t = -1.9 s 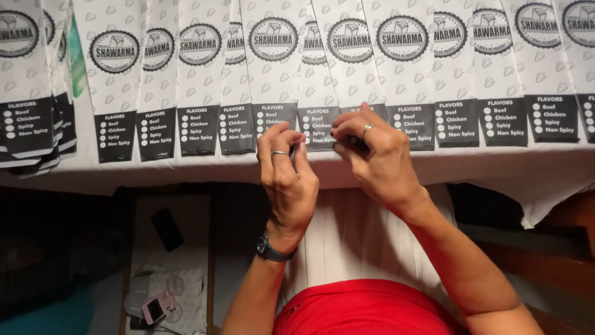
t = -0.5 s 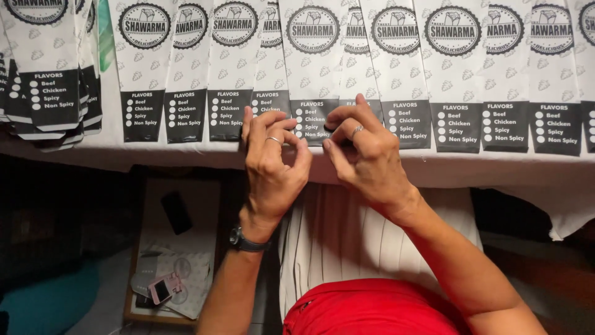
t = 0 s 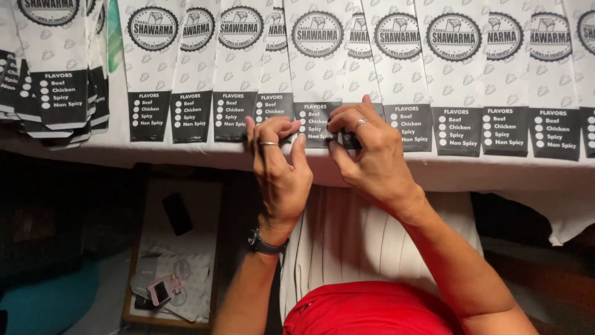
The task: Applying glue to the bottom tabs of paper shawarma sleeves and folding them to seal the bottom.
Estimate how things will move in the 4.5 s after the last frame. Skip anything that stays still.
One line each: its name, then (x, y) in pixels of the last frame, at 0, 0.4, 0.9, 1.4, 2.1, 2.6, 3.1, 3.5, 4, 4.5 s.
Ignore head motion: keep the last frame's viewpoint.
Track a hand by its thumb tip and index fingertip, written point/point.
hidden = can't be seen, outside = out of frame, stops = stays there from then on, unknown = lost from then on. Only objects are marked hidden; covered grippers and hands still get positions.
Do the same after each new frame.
left hand: (302, 131)/(293, 129) (296, 134)/(300, 131) (267, 145)/(256, 128) (265, 154)/(262, 148) (267, 135)/(253, 145) (262, 132)/(244, 129) (254, 128)/(251, 123) (264, 141)/(247, 133) (220, 147)/(211, 130) (219, 146)/(216, 144)
right hand: (328, 141)/(332, 133) (332, 143)/(326, 126) (283, 148)/(277, 133) (286, 149)/(284, 149) (286, 135)/(294, 139) (287, 138)/(292, 135) (290, 139)/(291, 129) (288, 141)/(282, 129) (236, 146)/(233, 135) (242, 144)/(245, 146)

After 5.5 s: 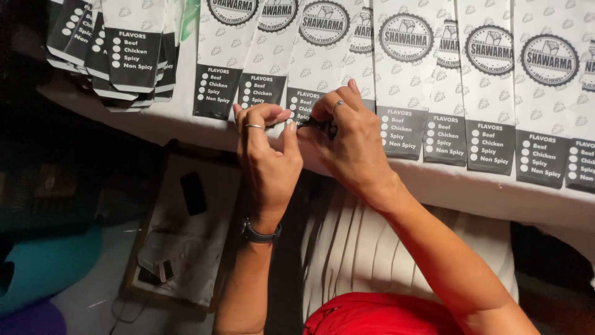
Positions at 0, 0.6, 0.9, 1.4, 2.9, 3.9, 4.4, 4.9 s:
left hand: (294, 122)/(282, 116) (240, 126)/(236, 124) (245, 126)/(239, 111) (239, 121)/(236, 123) (197, 120)/(198, 113) (191, 111)/(190, 117) (199, 105)/(171, 100) (189, 103)/(174, 96)
right hand: (307, 128)/(317, 116) (306, 128)/(290, 102) (263, 127)/(258, 112) (263, 122)/(268, 129) (270, 120)/(259, 100) (225, 109)/(226, 118) (235, 111)/(229, 108) (231, 117)/(232, 104)

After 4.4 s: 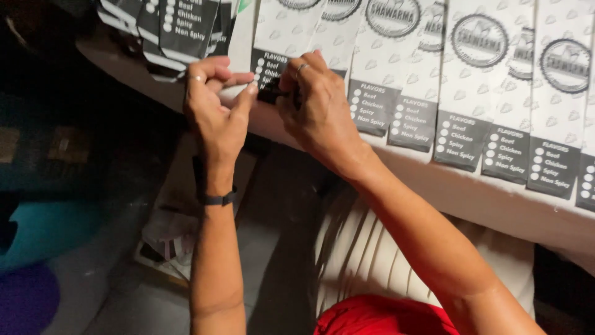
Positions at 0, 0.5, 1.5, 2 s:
paper shawarma sleeve: (287, 26) (289, 14) (313, 7) (313, 7)
left hand: (252, 86)/(227, 76) (239, 82)/(227, 72) (301, 108)/(285, 102) (410, 116)/(414, 118)
right hand: (291, 97)/(288, 93) (278, 102)/(284, 89) (380, 119)/(391, 84) outside

